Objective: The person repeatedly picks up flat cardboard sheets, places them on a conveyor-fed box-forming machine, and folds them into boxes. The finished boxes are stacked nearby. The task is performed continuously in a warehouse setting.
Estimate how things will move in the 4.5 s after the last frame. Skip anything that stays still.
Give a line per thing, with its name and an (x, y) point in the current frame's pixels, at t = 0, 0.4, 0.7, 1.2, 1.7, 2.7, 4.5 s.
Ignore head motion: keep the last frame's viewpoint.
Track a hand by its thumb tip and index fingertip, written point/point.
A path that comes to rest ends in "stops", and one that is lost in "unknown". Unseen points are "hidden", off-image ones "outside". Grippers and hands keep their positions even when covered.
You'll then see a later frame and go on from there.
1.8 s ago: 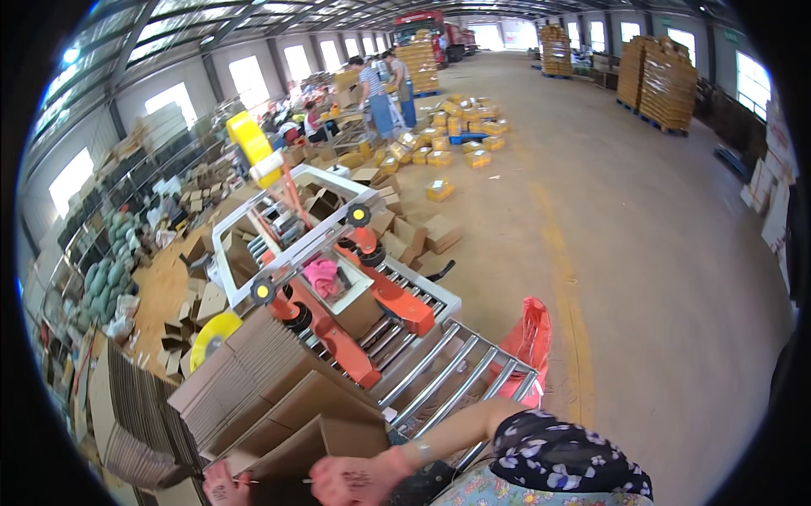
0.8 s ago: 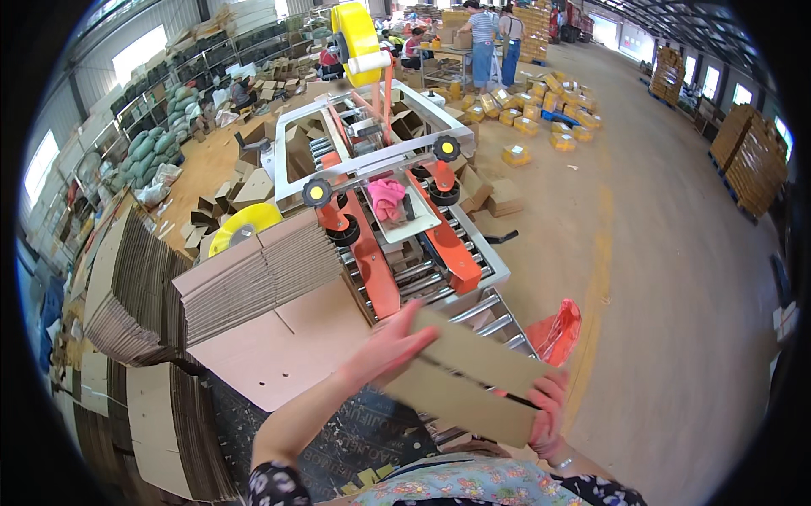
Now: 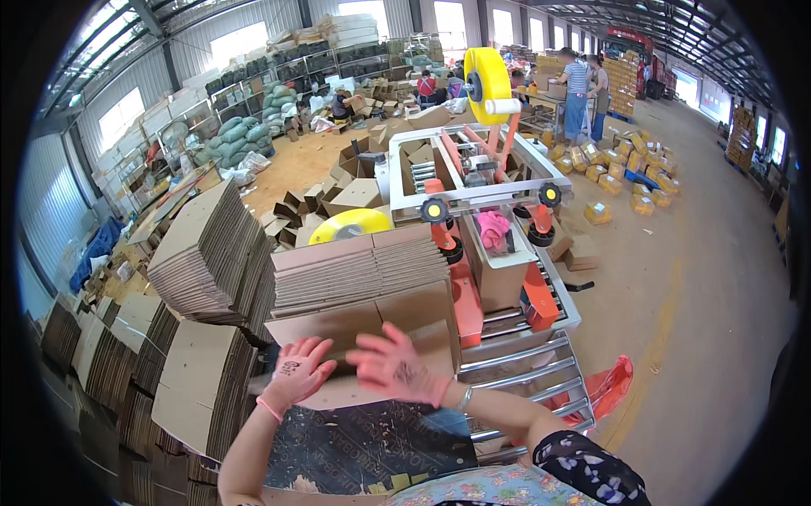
brown cardboard box: (361, 367) (416, 430) (434, 446) (561, 368) (507, 287) hidden hidden
brown cardboard box: (361, 316) (361, 316) (361, 316) (361, 316) (364, 342) (421, 431) (515, 290)
left hand: (334, 368)/(327, 343) (397, 442)/(383, 440) (387, 458)/(383, 425) (542, 319)/(540, 305) (376, 349)/(369, 341) (370, 450)/(342, 458) (380, 345)/(377, 340)
right hand: (365, 385)/(360, 368) (426, 467)/(437, 469) (429, 434)/(417, 415) (588, 415)/(585, 406) (371, 310)/(370, 280) (422, 464)/(445, 443) (382, 312)/(382, 284)

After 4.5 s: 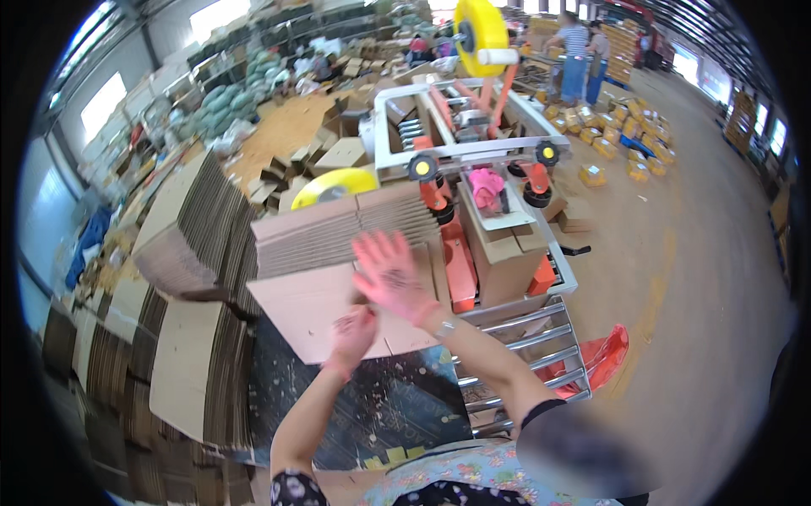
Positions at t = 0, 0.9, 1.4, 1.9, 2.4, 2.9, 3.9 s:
brown cardboard box: (342, 310) (457, 399) (533, 367) (507, 247) hidden hidden hidden
brown cardboard box: hidden (353, 297) (353, 297) (353, 297) (341, 342) (434, 377) (504, 255)
brown cardboard box: hidden hidden hidden hidden (471, 294) (471, 294) (347, 292)
left hand: (365, 314)/(362, 309) (381, 455)/(385, 417) (499, 324)/(490, 294) (409, 326)/(408, 314) (282, 321)/(260, 299) (374, 450)/(386, 423) (411, 306)/(406, 304)
right hand: (365, 280)/(363, 251) (409, 432)/(404, 413) (568, 409)/(569, 392) (466, 280)/(474, 259) (373, 390)/(374, 378) (410, 427)/(403, 419) (425, 279)/(427, 252)

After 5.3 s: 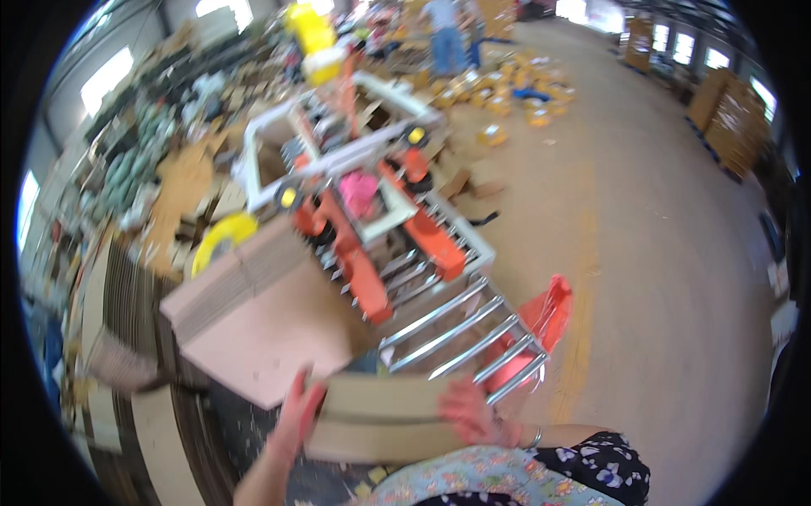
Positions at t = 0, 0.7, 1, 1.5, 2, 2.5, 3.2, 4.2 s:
brown cardboard box: (387, 417) (392, 251) (392, 251) hidden hidden hidden hidden hidden
brown cardboard box: (269, 335) (258, 345) (262, 370) (338, 430) (365, 442) (419, 275) (339, 237) hidden
brown cardboard box: hidden hidden (255, 328) (255, 328) (255, 328) (255, 328) (256, 369) (425, 371)
left hand: (325, 387)/(311, 366) (305, 335)/(298, 324) (245, 369)/(228, 346) (341, 431)/(325, 440) (330, 428)/(303, 399) (437, 259)/(432, 244) (228, 353)/(210, 341) (390, 329)/(382, 314)
right hand: (459, 425)/(447, 409) (287, 318)/(276, 291) (272, 364)/(262, 348) (395, 484)/(409, 472) (428, 426)/(415, 405) (467, 318)/(470, 299) (288, 389)/(280, 378) (498, 395)/(497, 376)

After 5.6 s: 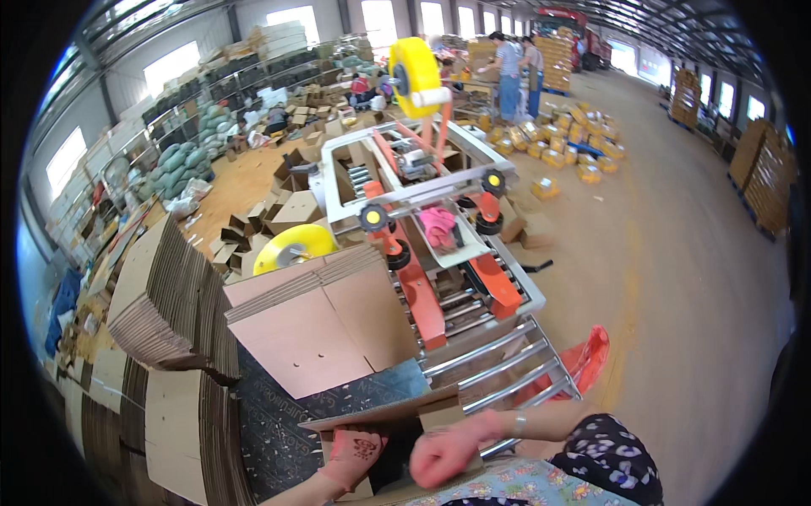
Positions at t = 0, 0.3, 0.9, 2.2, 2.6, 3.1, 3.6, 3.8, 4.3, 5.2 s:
brown cardboard box: (393, 443) (397, 440) (499, 317) hidden hidden hidden hidden hidden hidden hidden
brown cardboard box: (323, 331) (323, 331) (323, 331) (416, 430) (492, 389) (476, 284) hidden hidden hidden hidden
brown cardboard box: hidden hidden hidden (322, 326) (322, 326) (322, 326) (339, 345) (425, 393) (418, 427) (464, 284)
left hand: (377, 450)/(365, 448) (371, 457)/(357, 429) (512, 289)/(509, 274) (373, 466)/(372, 438) (462, 347)/(457, 333) (412, 347)/(409, 332) (277, 332)/(266, 315) (312, 380)/(292, 383) (376, 463)/(368, 423) (394, 338)/(390, 328)
right hand: (428, 484)/(441, 474) (419, 416)/(410, 395) (532, 359)/(532, 345) (419, 441)/(409, 425) (548, 418)/(546, 403) (435, 318)/(433, 300) (331, 387)/(338, 381) (434, 451)/(440, 444) (430, 403)/(414, 387) (420, 303)/(421, 286)

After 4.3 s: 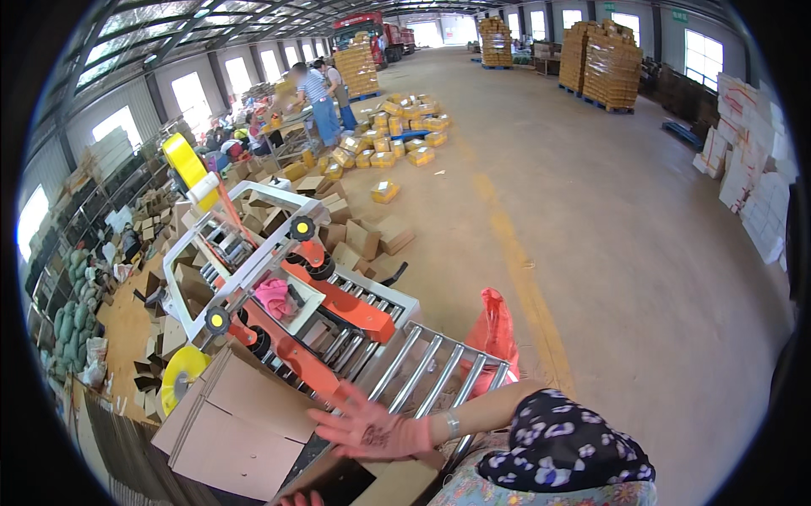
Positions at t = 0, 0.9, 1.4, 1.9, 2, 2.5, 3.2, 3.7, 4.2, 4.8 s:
brown cardboard box: (361, 481) (316, 342) hidden hidden hidden hidden hidden hidden hidden hidden
brown cardboard box: (241, 430) (241, 430) (253, 455) (352, 470) (333, 489) (369, 485) (367, 349) (300, 335) hidden hidden
brown cardboard box: hidden hidden (236, 429) (236, 429) (236, 429) (236, 429) (236, 429) (230, 442) (323, 491) (358, 500)
left hand: outside/(315, 500) (299, 415)/(291, 408) (217, 478)/(203, 468) outside outside (330, 494)/(294, 476) (370, 316)/(359, 305) (245, 440)/(218, 433) (285, 501)/outside outside/(306, 491)
right hand: (355, 457)/(331, 452) (294, 377)/(284, 363) (279, 485)/(269, 478) outside (352, 499)/(330, 494) (399, 431)/(383, 418) (415, 366)/(411, 355) (226, 419)/(205, 400) (392, 482)/(393, 473) (404, 461)/(383, 449)

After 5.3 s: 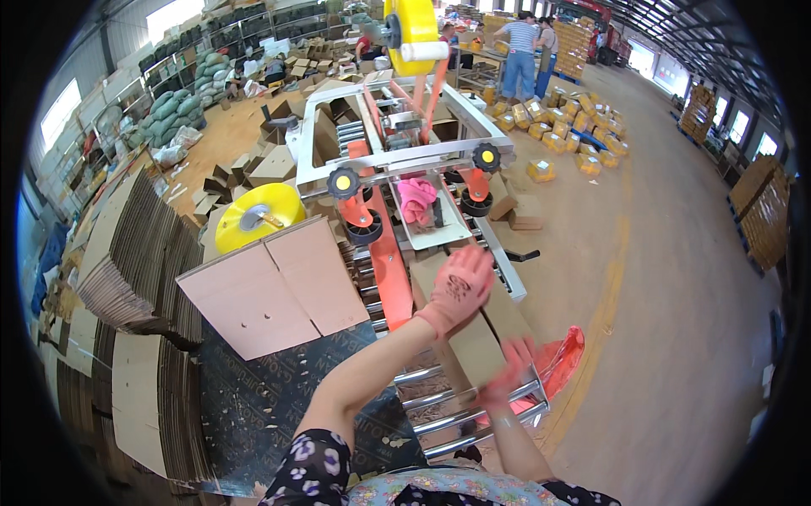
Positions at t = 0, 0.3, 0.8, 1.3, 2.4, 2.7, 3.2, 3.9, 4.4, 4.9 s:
brown cardboard box: (471, 316) (429, 273) (429, 273) hidden hidden hidden hidden hidden hidden hidden
brown cardboard box: (272, 288) (267, 290) (264, 327) (330, 430) (433, 270) (433, 270) hidden hidden hidden hidden
brown cardboard box: hidden hidden (256, 259) (256, 259) (255, 292) (255, 310) (325, 438) (401, 419) (451, 278) hidden
left hand: (485, 287)/(484, 270) (346, 324)/(340, 313) (230, 295)/(212, 284) (315, 470)/(305, 447) (347, 320)/(341, 305) (247, 295)/(229, 274) (312, 430)/(297, 439) (355, 376)/(339, 344) (427, 343)/(429, 320) (212, 495)/(210, 496)
right hand: (499, 365)/(504, 349) (334, 301)/(332, 275) (287, 353)/(285, 346) (340, 456)/(324, 442) (337, 298)/(337, 272) (263, 296)/(253, 274) (381, 483)/(396, 476) (468, 445)/(466, 427) (463, 311)/(471, 292) (211, 351)/(208, 352)

